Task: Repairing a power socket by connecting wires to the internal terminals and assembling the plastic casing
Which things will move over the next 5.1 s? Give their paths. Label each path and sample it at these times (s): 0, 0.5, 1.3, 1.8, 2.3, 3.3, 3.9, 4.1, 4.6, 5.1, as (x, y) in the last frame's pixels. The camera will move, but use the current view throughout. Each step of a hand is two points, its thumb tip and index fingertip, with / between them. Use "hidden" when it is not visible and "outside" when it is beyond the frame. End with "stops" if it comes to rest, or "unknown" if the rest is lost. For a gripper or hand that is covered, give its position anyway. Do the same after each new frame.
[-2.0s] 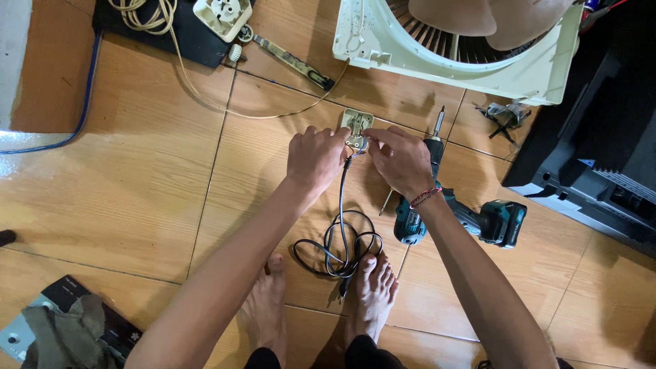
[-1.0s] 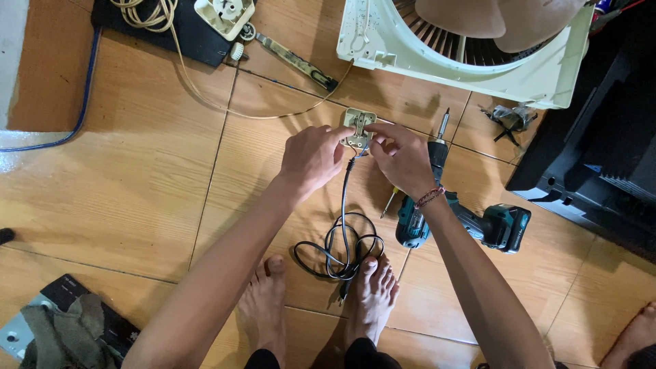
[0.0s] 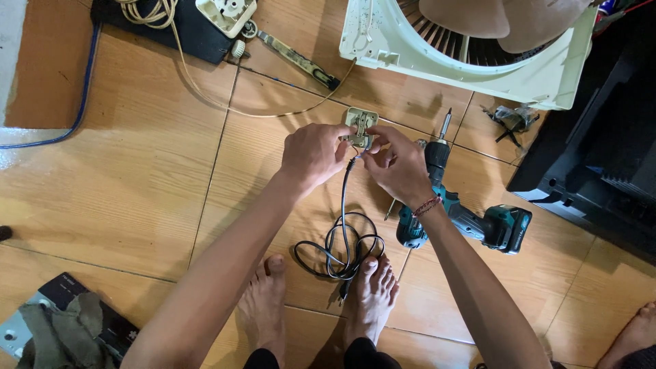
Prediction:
cream socket base with metal terminals: (360, 127) (360, 127) (362, 125) (362, 125) (362, 125) (344, 113) stops
black power cord with plug: (344, 238) (346, 239) (349, 238) (348, 237) (347, 238) (356, 234) stops
left hand: (341, 143)/(345, 139) (343, 142)/(345, 139) (344, 143)/(350, 135) (344, 142)/(351, 135) (344, 141)/(351, 134) (331, 134)/(336, 121) (336, 132)/(336, 121) stops
right hand: (368, 155)/(367, 129) (363, 160)/(355, 148) (363, 144)/(358, 143) (361, 149)/(357, 138) (350, 161)/(358, 155) (367, 143)/(370, 119) (367, 143)/(362, 121) (368, 142)/(360, 121) (365, 144)/(357, 125) (359, 149)/(356, 124)

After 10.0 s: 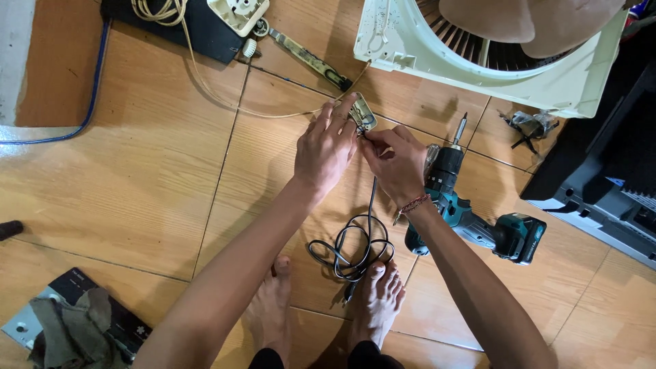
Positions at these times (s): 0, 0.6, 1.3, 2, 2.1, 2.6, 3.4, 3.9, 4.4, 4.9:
right hand: (363, 140)/(367, 133) (361, 139)/(363, 136) (368, 143)/(363, 136) (364, 140)/(375, 122) stops

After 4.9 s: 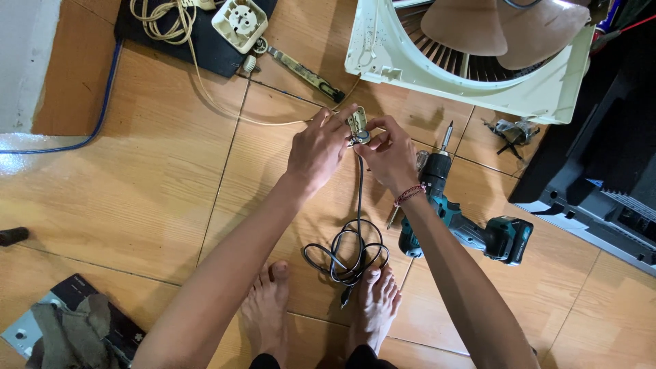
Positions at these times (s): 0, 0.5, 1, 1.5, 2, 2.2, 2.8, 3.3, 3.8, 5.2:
left hand: (340, 139)/(344, 138) (341, 136)/(353, 125) (343, 138)/(360, 127) (353, 128)/(359, 127) (352, 124)/(360, 116) (347, 129)/(360, 116) (341, 138)/(352, 114) (340, 139)/(350, 129) (341, 154)/(350, 147) (354, 157)/(345, 160)
right hand: (359, 150)/(365, 131) (358, 149)/(365, 135) (359, 143)/(372, 138) (361, 144)/(371, 136) (359, 145)/(370, 135) (356, 143)/(368, 127) (357, 148)/(362, 126) (354, 149)/(357, 122) (354, 150)/(352, 127) (358, 145)/(350, 127)

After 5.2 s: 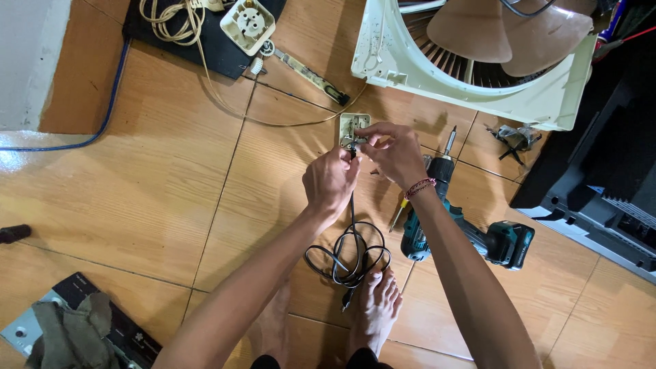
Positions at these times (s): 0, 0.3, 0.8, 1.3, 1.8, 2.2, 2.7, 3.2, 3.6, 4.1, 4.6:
cream socket base with metal terminals: (355, 128) (354, 129) (354, 128) (356, 126) (357, 124) (353, 127) (346, 133) (324, 130) (313, 128) (306, 128) (314, 135)
black power cord with plug: (356, 242) (355, 243) (354, 242) (352, 241) (352, 241) (353, 242) (351, 241) (338, 234) (339, 234) (349, 235) (354, 238)
cream square socket cover: (247, 25) (247, 25) (247, 25) (247, 25) (247, 25) (247, 25) (247, 25) (247, 25) (247, 25) (247, 25) (259, 18)
left hand: (358, 159)/(350, 163) (357, 157)/(350, 159) (357, 158)/(351, 160) (355, 155)/(349, 156) (342, 147)/(340, 140) (341, 146)/(347, 135) (343, 147)/(344, 127) (322, 145)/(318, 110) (312, 145)/(305, 120) (313, 143)/(290, 99) (316, 146)/(287, 104)
right hand: (363, 147)/(355, 130) (365, 144)/(355, 128) (365, 144)/(357, 126) (355, 143)/(354, 127) (357, 143)/(355, 128) (359, 145)/(354, 131) (355, 148)/(347, 136) (341, 139)/(327, 123) (320, 119)/(313, 116) (313, 98)/(307, 100) (282, 71)/(268, 33)

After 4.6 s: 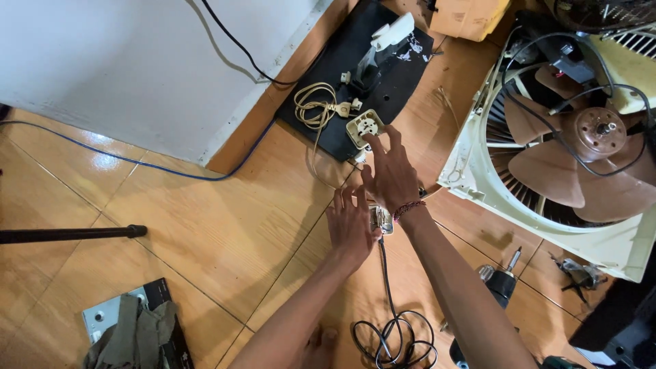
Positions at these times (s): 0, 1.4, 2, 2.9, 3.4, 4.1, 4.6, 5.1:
cream socket base with metal terminals: (378, 219) (393, 226) (405, 233) stops
cream square socket cover: (365, 129) (418, 198) (442, 223) (461, 228) (464, 227) (467, 225) stops
left hand: (377, 229)/(363, 190) (390, 239)/(382, 201) (399, 244)/(395, 216) stops
right hand: (369, 166)/(367, 139) (406, 216)/(423, 205) (429, 240)/(444, 225) (444, 241)/(459, 208) (447, 238)/(473, 213) (454, 237)/(478, 216) (452, 235)/(457, 221) (453, 236)/(483, 213)

